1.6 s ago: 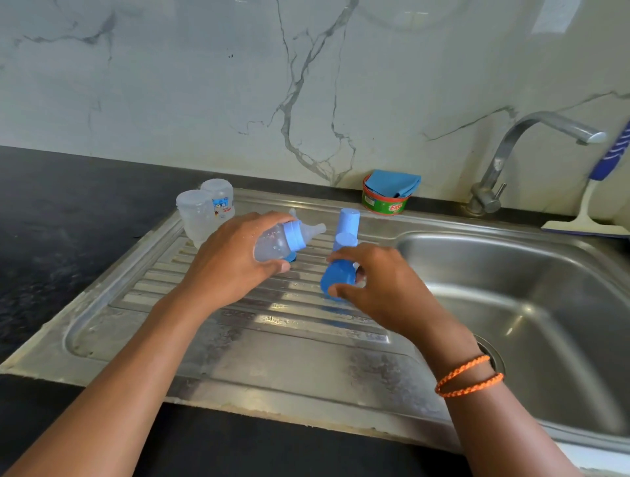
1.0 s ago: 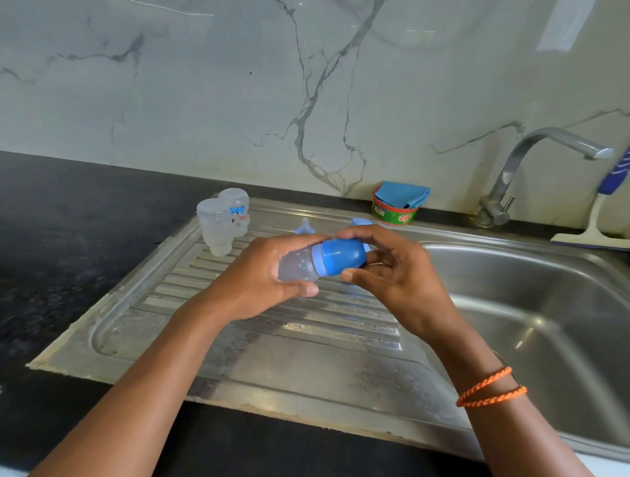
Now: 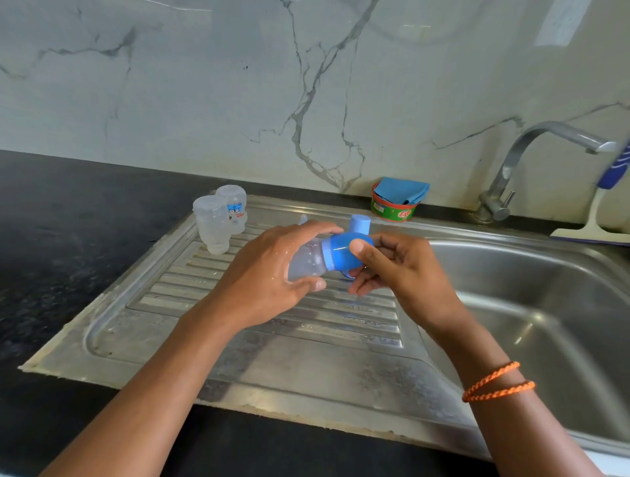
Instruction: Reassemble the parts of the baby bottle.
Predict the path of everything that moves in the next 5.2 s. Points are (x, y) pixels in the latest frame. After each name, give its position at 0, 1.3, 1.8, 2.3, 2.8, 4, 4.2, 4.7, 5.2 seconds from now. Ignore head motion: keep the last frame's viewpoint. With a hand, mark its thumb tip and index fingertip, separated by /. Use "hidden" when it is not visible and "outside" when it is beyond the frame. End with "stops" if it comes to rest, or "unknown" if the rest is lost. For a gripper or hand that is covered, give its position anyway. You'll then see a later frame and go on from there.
wide clear baby bottle with nipple ring: (307, 259) (308, 265) (306, 262) (297, 245) (156, 229) (95, 245) (86, 248) stops
blue dome-shaped cap: (349, 250) (339, 243) (337, 239) (312, 187) (131, 173) (70, 196) (61, 199) stops
plain clear baby bottle: (213, 223) (213, 223) (213, 223) (213, 223) (213, 223) (213, 223) (213, 223) (214, 211) (289, 223)
nipple with sky-blue ring: (301, 258) (301, 258) (301, 258) (301, 258) (301, 258) (301, 258) (296, 259) (285, 259) (349, 234)
left hand: (322, 281)/(337, 228) (350, 265)/(331, 238) (346, 258)/(329, 252) (320, 234)/(299, 157) (171, 220)/(113, 150) (111, 196)/(109, 175) (195, 198)/(207, 192) (220, 214)/(212, 185) (278, 199)/(284, 213)
right hand: (357, 243)/(349, 251) (353, 252)/(353, 223) (352, 245)/(353, 224) (325, 223)/(337, 170) (227, 228)/(229, 181) (168, 232)/(155, 218) (243, 223)/(229, 216) (293, 258)/(283, 245) (340, 243)/(346, 219)

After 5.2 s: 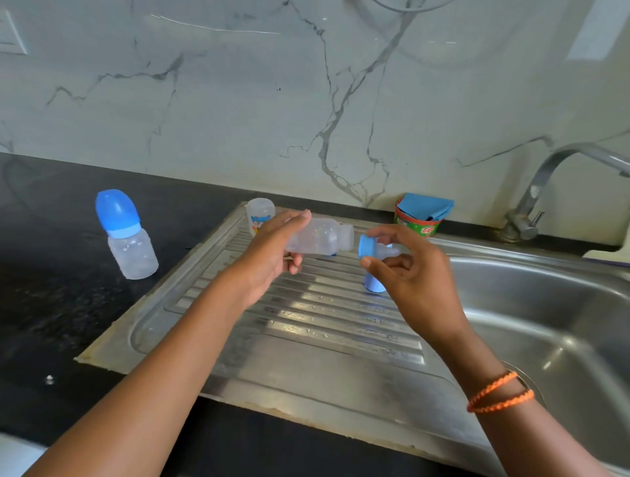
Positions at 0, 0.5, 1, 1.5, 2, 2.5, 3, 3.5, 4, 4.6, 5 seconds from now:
plain clear baby bottle: (317, 237) (325, 260) (335, 248) (348, 247) (330, 244) (337, 245) (335, 246) (342, 248) (332, 249) (306, 246) (313, 255)
nipple with sky-blue ring: (373, 249) (364, 260) (379, 255) (389, 252) (369, 252) (384, 250) (382, 245) (386, 251) (375, 255) (343, 245) (342, 257)
light blue cylindrical cap: (375, 281) (375, 281) (375, 281) (375, 281) (375, 281) (375, 281) (375, 281) (375, 281) (378, 278) (382, 275) (366, 257)
left hand: (308, 215)/(312, 227) (316, 229)/(327, 253) (332, 261)/(328, 219) (334, 260)/(336, 204) (320, 233)/(330, 214) (334, 250)/(324, 226) (325, 230)/(337, 233) (339, 261)/(342, 231) (336, 244)/(333, 231) (304, 231)/(303, 229) (314, 230)/(310, 246)
right hand: (366, 258)/(372, 236) (360, 276)/(360, 249) (379, 251)/(379, 243) (397, 240)/(381, 262) (363, 267)/(365, 241) (377, 251)/(379, 236) (373, 253)/(374, 231) (386, 241)/(382, 242) (370, 248)/(371, 244) (381, 280)/(390, 255) (368, 272)/(377, 243)

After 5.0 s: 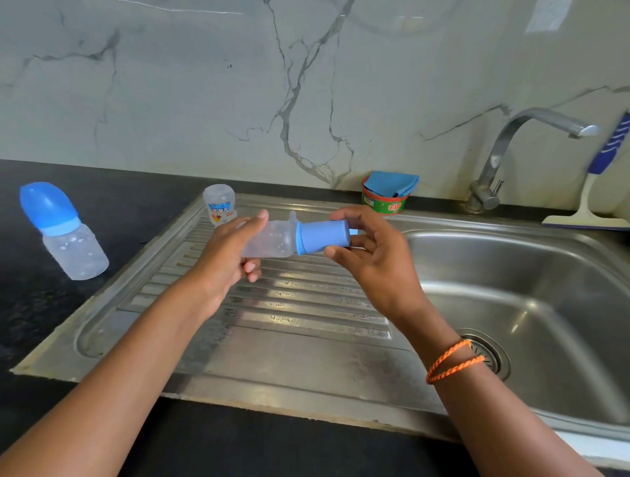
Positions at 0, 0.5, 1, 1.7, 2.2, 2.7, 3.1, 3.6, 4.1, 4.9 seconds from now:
plain clear baby bottle: (270, 239) (267, 240) (283, 236) (292, 267) (296, 268) (258, 251) (173, 227) (116, 205) (123, 210) (134, 218)
clear baby bottle with cartoon print: (220, 205) (220, 205) (220, 205) (220, 205) (220, 205) (220, 205) (220, 205) (220, 205) (220, 205) (234, 203)
nipple with sky-blue ring: (298, 238) (296, 235) (319, 240) hidden hidden hidden hidden hidden hidden hidden
nipple with lavender-blue ring: hidden hidden hidden (292, 226) (292, 226) (292, 226) (292, 226) (292, 226) (292, 226) (311, 228)
light blue cylindrical cap: (324, 236) (322, 233) (341, 244) (317, 255) (321, 248) (254, 189) (162, 173) (109, 175) (114, 175) (114, 175)
left hand: (268, 211)/(268, 230) (259, 205)/(270, 234) (289, 231)/(288, 218) (322, 259)/(316, 253) (330, 258)/(315, 250) (264, 198)/(269, 203) (167, 184)/(173, 170) (126, 190)/(99, 192) (143, 198)/(114, 168) (239, 207)/(234, 180)
right hand: (328, 251)/(335, 221) (329, 247)/(335, 221) (356, 217)/(355, 263) (329, 231)/(348, 267) (338, 221)/(331, 240) (271, 240)/(287, 184) (165, 211)/(178, 154) (128, 201)/(132, 177) (155, 201)/(157, 171) (305, 226)/(294, 216)

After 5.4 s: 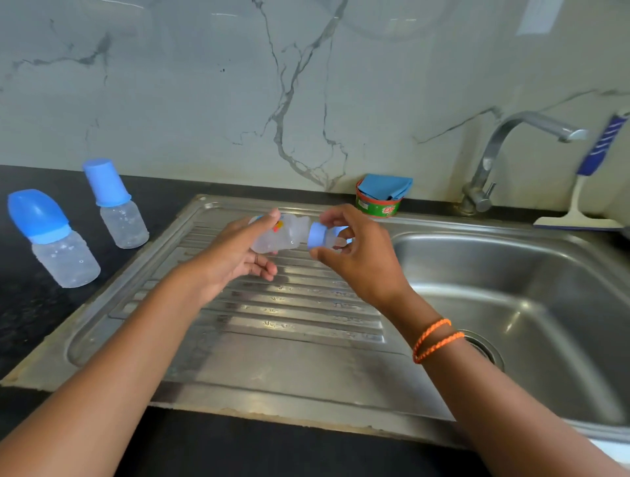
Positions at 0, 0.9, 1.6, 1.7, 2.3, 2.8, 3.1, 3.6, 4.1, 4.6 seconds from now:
clear baby bottle with cartoon print: (281, 233) (304, 239) (306, 231) (304, 226) (310, 230) (298, 247) (294, 247) (292, 260) (274, 254) (268, 259)
nipple with lavender-blue ring: (321, 235) (341, 245) (341, 239) (344, 232) (351, 228) (332, 240) (329, 249) (309, 237) (286, 230) (290, 231)
light blue cylindrical cap: (344, 234) (344, 234) (344, 234) (344, 234) (344, 234) (344, 234) (344, 234) (344, 234) (339, 230) (327, 210)
left hand: (278, 212)/(279, 230) (317, 264)/(315, 210) (304, 251)/(303, 203) (308, 234)/(298, 191) (296, 230)/(304, 215) (302, 235)/(309, 235) (305, 244)/(302, 232) (312, 268)/(309, 220) (281, 245)/(294, 220) (276, 241)/(298, 218)
right hand: (315, 250)/(323, 221) (346, 230)/(343, 255) (346, 230)/(341, 235) (337, 240)/(345, 224) (343, 235)/(351, 215) (328, 241)/(332, 228) (330, 233)/(329, 242) (313, 244)/(322, 216) (337, 237)/(334, 214) (332, 213)/(332, 199)

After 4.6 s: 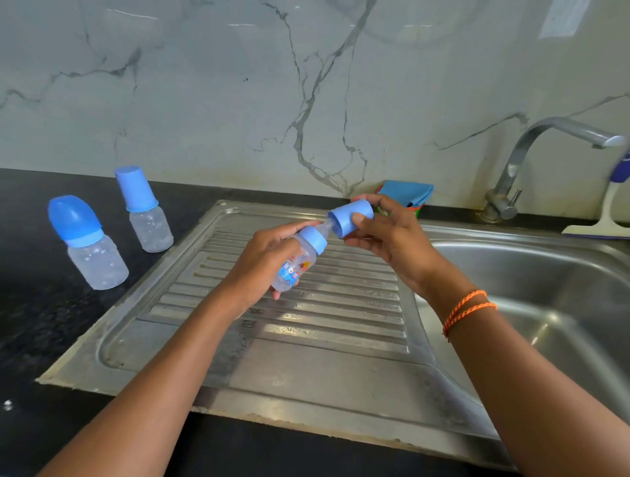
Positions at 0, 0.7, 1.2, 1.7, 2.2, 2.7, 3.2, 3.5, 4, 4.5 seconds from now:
clear baby bottle with cartoon print: (292, 266) (297, 280) (298, 266) (300, 264) (291, 275) (291, 266) (304, 254) (297, 254) (244, 212) (185, 203)
nipple with lavender-blue ring: (314, 238) (321, 264) hidden hidden hidden hidden hidden hidden hidden hidden
light blue cylindrical cap: (350, 217) (344, 249) (336, 251) (341, 256) (330, 256) (330, 255) (340, 247) (327, 230) (235, 166) (180, 174)
left hand: (301, 248)/(322, 225) (319, 247)/(322, 260) (337, 262)/(328, 261) (336, 275)/(333, 242) (316, 266)/(324, 255) (324, 265)/(322, 260) (340, 261)/(332, 240) (320, 241)/(315, 252) (237, 202)/(244, 186) (205, 215)/(184, 204)
right hand: (355, 221)/(354, 206) (347, 261)/(341, 235) (344, 226)/(339, 256) (350, 234)/(357, 263) (349, 256)/(342, 235) (342, 226)/(363, 261) (350, 214)/(379, 258) (345, 217)/(332, 222) (241, 213)/(252, 161) (188, 211)/(190, 184)

